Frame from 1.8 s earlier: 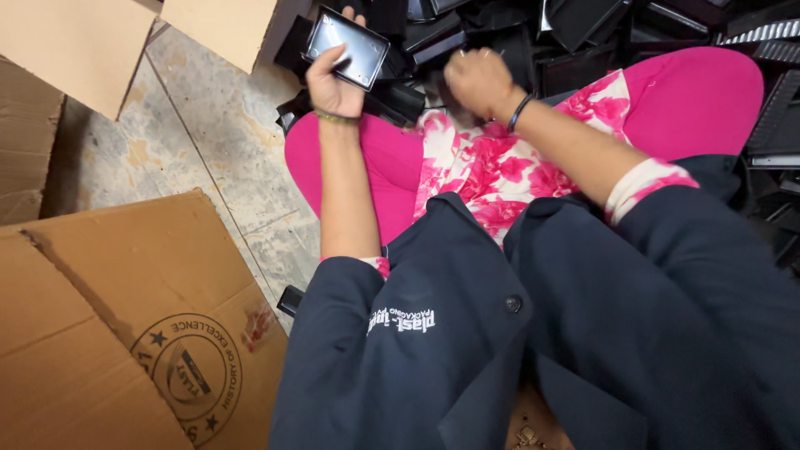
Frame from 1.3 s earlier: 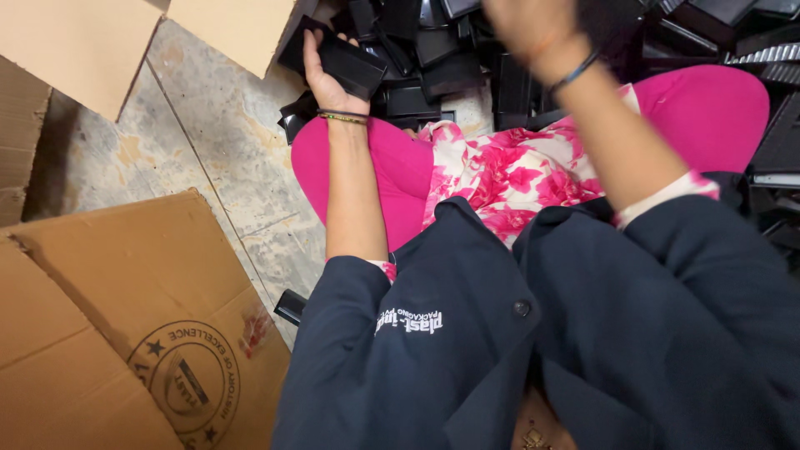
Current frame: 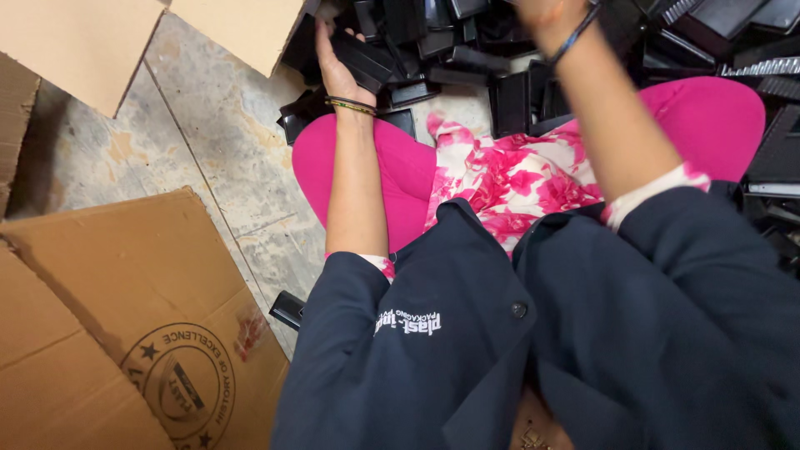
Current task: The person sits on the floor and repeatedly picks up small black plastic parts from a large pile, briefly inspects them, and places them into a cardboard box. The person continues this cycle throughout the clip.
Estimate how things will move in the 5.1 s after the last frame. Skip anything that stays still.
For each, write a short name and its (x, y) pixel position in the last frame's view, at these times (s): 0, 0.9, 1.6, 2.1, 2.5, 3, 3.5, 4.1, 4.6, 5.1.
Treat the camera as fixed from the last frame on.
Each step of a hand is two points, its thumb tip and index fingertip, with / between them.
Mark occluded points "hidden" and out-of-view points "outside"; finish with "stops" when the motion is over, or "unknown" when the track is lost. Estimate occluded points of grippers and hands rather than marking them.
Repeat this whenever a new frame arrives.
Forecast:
black plastic case half: (362, 60) (381, 57) (456, 75) outside hidden hidden hidden hidden hidden hidden
black ribbed plastic case half: hidden (446, 64) (468, 83) outside hidden hidden hidden hidden hidden hidden
black plastic case half: hidden hidden hidden hidden hidden (472, 87) (489, 114) (461, 80) (473, 81) hidden
black ribbed plastic case half: hidden hidden hidden hidden hidden hidden (495, 50) (477, 72) (483, 73) hidden
left hand: (312, 12)/(328, 5) (325, 23)/(363, 8) (417, 28)/(460, 38) outside (463, 38)/(449, 14) (461, 53)/(480, 42) (478, 44)/(496, 44) (429, 25)/(473, 20) (445, 37)/(455, 49) outside
right hand: (486, 19)/(490, 19) (445, 93)/(450, 44) (465, 125)/(479, 67) (509, 68)/(523, 35) outside outside (524, 46)/(518, 38) (483, 92)/(490, 56) (483, 112)/(492, 91) (582, 19)/outside

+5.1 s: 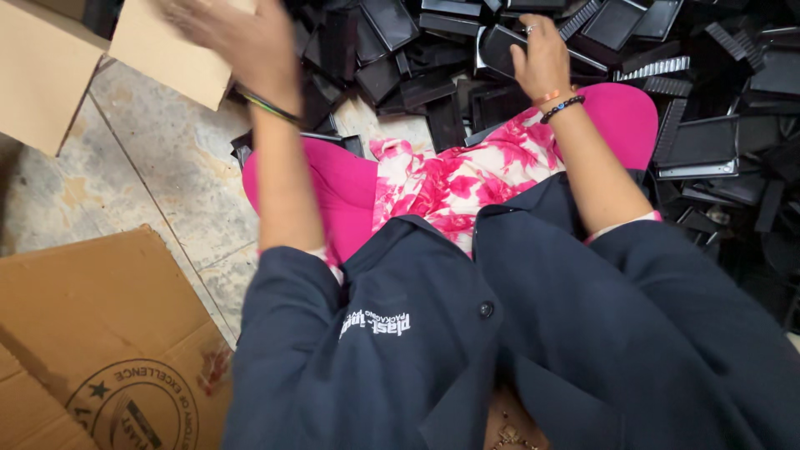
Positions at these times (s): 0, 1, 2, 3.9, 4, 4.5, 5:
black ribbed plastic case half: hidden outside (523, 72) hidden hidden hidden hidden
left hand: outside outside (528, 84)/(518, 26) outside unknown
right hand: (505, 45)/(515, 12) (586, 67)/(581, 57) (552, 88)/(563, 48) (481, 89)/(496, 59) (518, 83)/(536, 63) (508, 130)/(545, 88) (670, 48)/(686, 32)

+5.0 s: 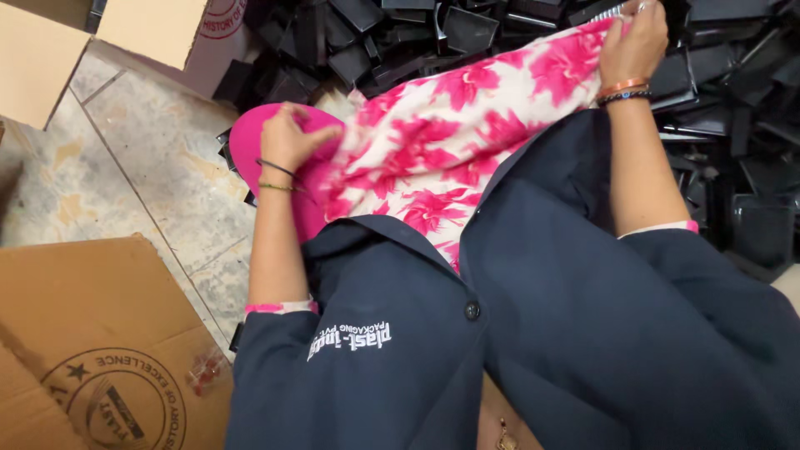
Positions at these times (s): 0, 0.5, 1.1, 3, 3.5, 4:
black plastic case: hidden hidden hidden (550, 8) (521, 23) (415, 96)
left hand: (336, 122)/(306, 116) (361, 127)/(350, 128) (272, 71)/(268, 73) (436, 87)/(436, 83) (475, 41)/(474, 35) (384, 83)/(393, 74)
right hand: (615, 16)/outside (577, 71)/(590, 52) (566, 77)/(568, 73) outside (501, 35)/(537, 5) (414, 107)/(426, 73)

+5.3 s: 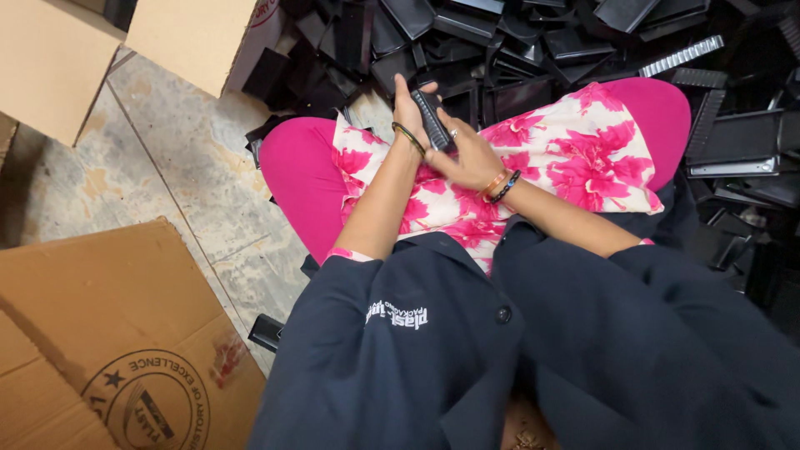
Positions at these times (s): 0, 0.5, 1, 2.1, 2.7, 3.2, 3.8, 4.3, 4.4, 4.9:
black plastic case half: hidden hidden hidden (440, 100) (442, 82) (442, 85) hidden hidden hidden hidden
black plastic case half: hidden hidden hidden (513, 46) (458, 81) (440, 77) hidden hidden hidden hidden
left hand: (391, 62)/(439, 76) (428, 65)/(414, 83) (355, 0)/outside (437, 52)/(446, 55) (399, 41)/(444, 33) (449, 70)/(441, 36) outside (444, 106)/(438, 82) (432, 98)/(426, 78) (422, 91)/(382, 60)
right hand: (432, 159)/(442, 109) (454, 130)/(458, 115) outside (507, 45)/(527, 24) (455, 114)/(468, 76) (455, 110)/(462, 76) (459, 113)/(466, 90) (674, 37)/(750, 24) (648, 55)/outside (647, 22)/outside

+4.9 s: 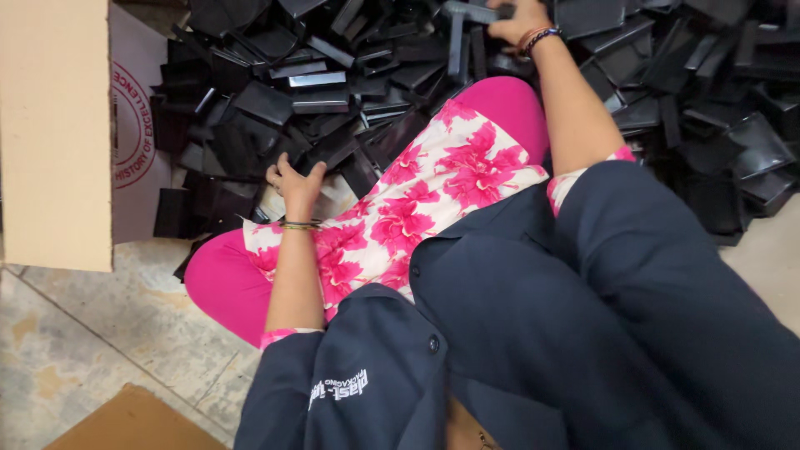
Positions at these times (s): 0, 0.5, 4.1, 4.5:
black plastic lid: (475, 13) (343, 101) (337, 79) (337, 79)
left hand: (325, 156)/(279, 145) (311, 156)/(279, 146) (289, 149)/(302, 159) (290, 158)/(312, 169)
right hand: (474, 28)/outside (373, 121)/(370, 60) outside (432, 114)/(437, 51)

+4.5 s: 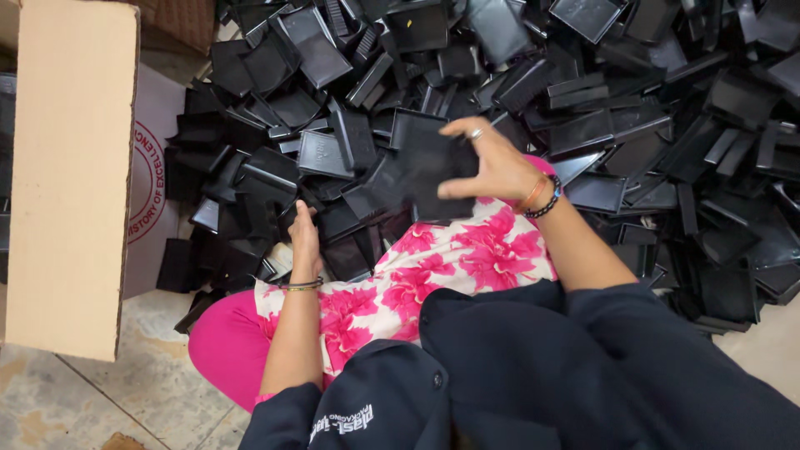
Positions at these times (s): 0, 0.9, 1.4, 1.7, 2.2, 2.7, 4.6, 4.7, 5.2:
embossed black plastic lid: (440, 169) (421, 167) (421, 167) (421, 167) (421, 167) (421, 167) hidden hidden hidden
bunch of black plastic trays: hidden hidden outside (424, 162) (310, 175) stops
black plastic tray: hidden hidden hidden hidden hidden hidden outside (438, 1) (400, 198)
left hand: (298, 197)/(319, 206) (307, 218)/(315, 225) (306, 212)/(318, 220) (294, 207)/(323, 215) (297, 196)/(316, 200) (300, 195)/(318, 199) (281, 212)/(316, 204) (281, 209)/(316, 203) (283, 204)/(320, 198)

